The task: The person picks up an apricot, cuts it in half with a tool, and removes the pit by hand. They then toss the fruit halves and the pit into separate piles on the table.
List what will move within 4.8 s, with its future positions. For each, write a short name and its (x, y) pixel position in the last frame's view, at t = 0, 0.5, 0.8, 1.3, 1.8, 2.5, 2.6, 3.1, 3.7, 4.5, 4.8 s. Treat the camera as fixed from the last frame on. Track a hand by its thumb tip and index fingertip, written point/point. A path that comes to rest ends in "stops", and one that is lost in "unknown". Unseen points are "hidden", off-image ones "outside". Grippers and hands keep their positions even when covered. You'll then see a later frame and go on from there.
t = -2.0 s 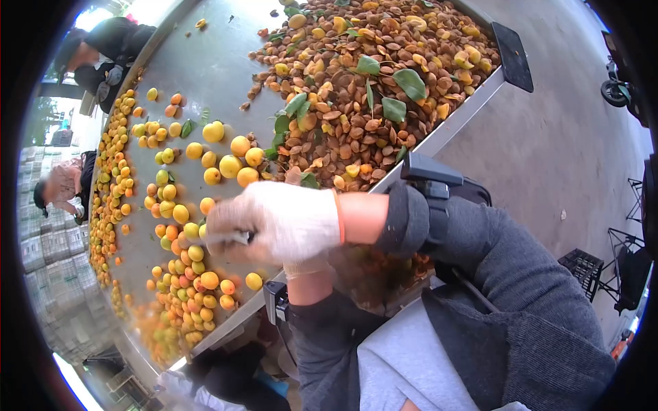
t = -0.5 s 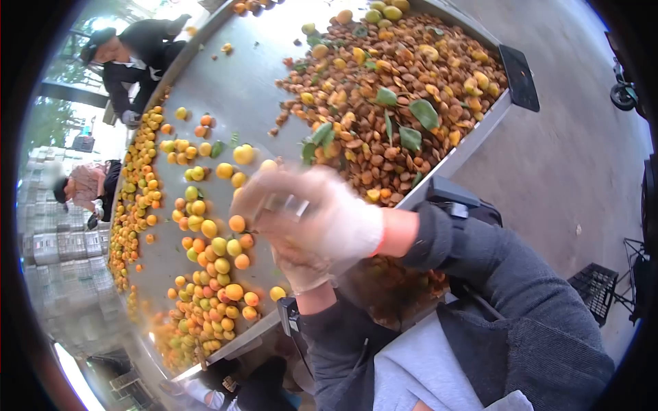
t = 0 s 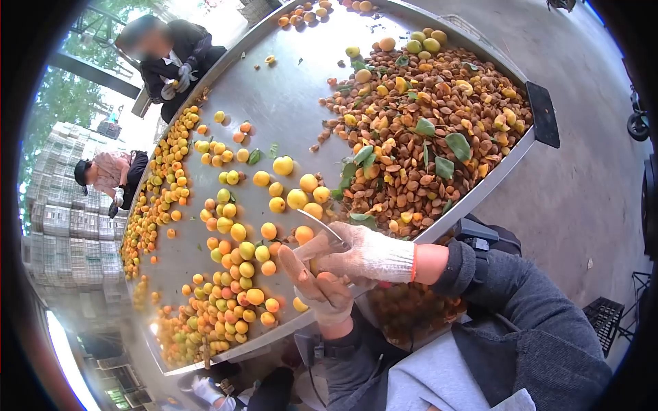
curved knife with red handle: (329, 232) (337, 243) (313, 257) (371, 175) (320, 251) (327, 256) (328, 249) (418, 143) (349, 218) (342, 224) (345, 262)
yellow apricot: hidden (321, 254) (317, 257) (310, 261) (319, 253) (331, 242) (330, 241) hidden hidden hidden hidden
yellow apricot: (300, 304) (300, 304) (300, 304) (300, 304) (300, 304) (300, 304) (300, 304) (299, 294) (298, 281) (324, 251) (308, 254)
left hand: (331, 270)/(301, 254) (334, 259)/(308, 229) (305, 245)/(307, 224) (276, 257)/(301, 234) (314, 245)/(318, 225) (341, 242)/(323, 223) (339, 242)/(323, 223) (326, 307)/(318, 288) (302, 285)/(292, 272) (322, 257)/(318, 232) (294, 265)/(305, 241)
right hand: (318, 262)/(319, 254) (329, 252)/(323, 230) (329, 256)/(321, 243) (349, 188)/(348, 176) (339, 246)/(339, 239) (347, 247)/(350, 242) (345, 249)/(347, 244) (399, 154)/(386, 156) (341, 246)/(335, 242) (331, 249)/(336, 245) (344, 275)/(334, 265)

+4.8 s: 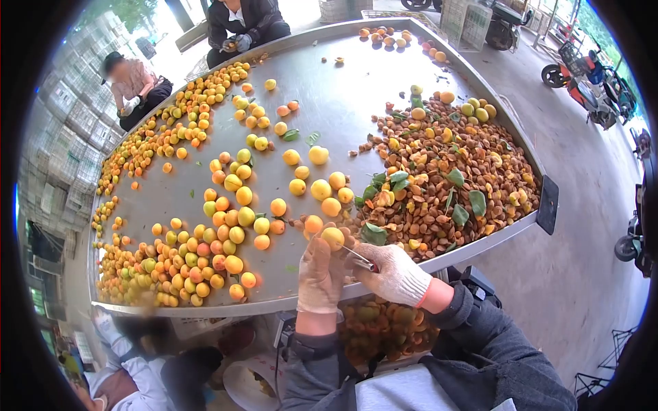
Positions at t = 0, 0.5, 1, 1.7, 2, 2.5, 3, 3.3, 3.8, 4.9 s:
curved knife with red handle: (362, 259) (359, 258) (355, 259) (380, 222) (382, 225) (372, 266) (463, 201) (443, 191) (431, 190) (362, 234)
yellow apricot: (332, 238) (334, 242) (338, 247) (367, 240) (355, 235) (331, 237) (384, 245) (384, 248) (372, 247) (352, 231)
left hand: (318, 242)/(332, 226) (334, 245)/(328, 227) (351, 252)/(331, 228) (368, 252)/(357, 227) (359, 248)/(349, 223) (323, 240)/(324, 222) (382, 251)/(379, 232) (383, 250)/(381, 236) (370, 247)/(370, 236) (341, 234)/(339, 222)
right hand: (358, 270)/(350, 259) (356, 267)/(349, 257) (346, 285)/(340, 285) (366, 251)/(369, 230) (361, 246)/(359, 227) (368, 271)/(358, 259) (421, 197)/(420, 185) (403, 198)/(399, 189) (394, 197)/(391, 189) (355, 237)/(360, 233)

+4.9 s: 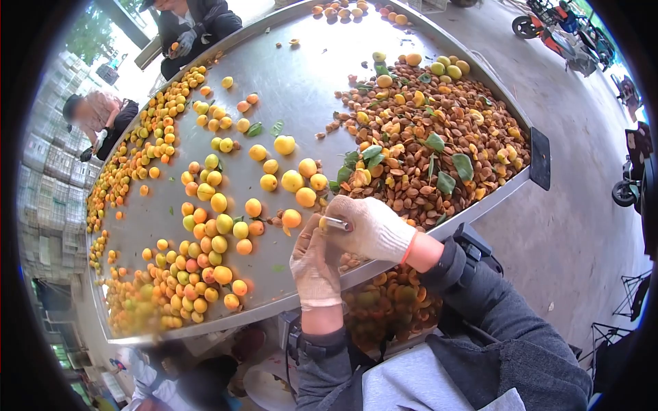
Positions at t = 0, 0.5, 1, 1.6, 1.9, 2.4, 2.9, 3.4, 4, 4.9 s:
curved knife with red handle: (337, 224) (319, 239) (364, 190) (399, 167) (373, 185) (335, 237) (334, 239) (343, 249) (359, 210) (365, 192)
yellow apricot: (325, 223) (319, 220) (310, 238) hidden hidden hidden hidden hidden hidden hidden
orange apricot: (291, 218) (291, 218) (291, 218) (295, 217) (303, 217) (302, 226) (314, 231) (316, 233) (321, 231) (333, 224)
left hand: (316, 227)/(314, 214) (313, 228)/(310, 211) (311, 248)/(310, 232) (297, 224)/(293, 204) (296, 228)/(301, 202) (285, 232)/(295, 209) (304, 238)/(299, 211) (336, 242)/(306, 214) (336, 238)/(306, 209) (319, 234)/(327, 211)
right hand: (330, 229)/(336, 223) (341, 236)/(328, 223) (343, 213)/(342, 214) (373, 188)/(365, 184) (356, 211)/(348, 208) (334, 260)/(325, 249) (332, 255)/(314, 236) (341, 249)/(325, 231) (336, 232)/(334, 205) (343, 215)/(335, 208)

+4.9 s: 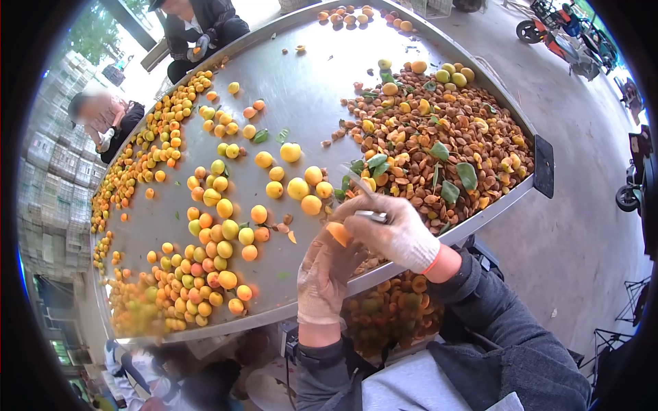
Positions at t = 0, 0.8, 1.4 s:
curved knife with red handle: (370, 202) (445, 183) (414, 176)
orange apricot: (338, 233) (365, 239) (364, 239)
left hand: (324, 243)/(332, 220) (354, 241)/(358, 226) (364, 242)/(361, 222)
right hand: (348, 225)/(340, 218) (405, 178)/(400, 168) (390, 169)/(386, 158)

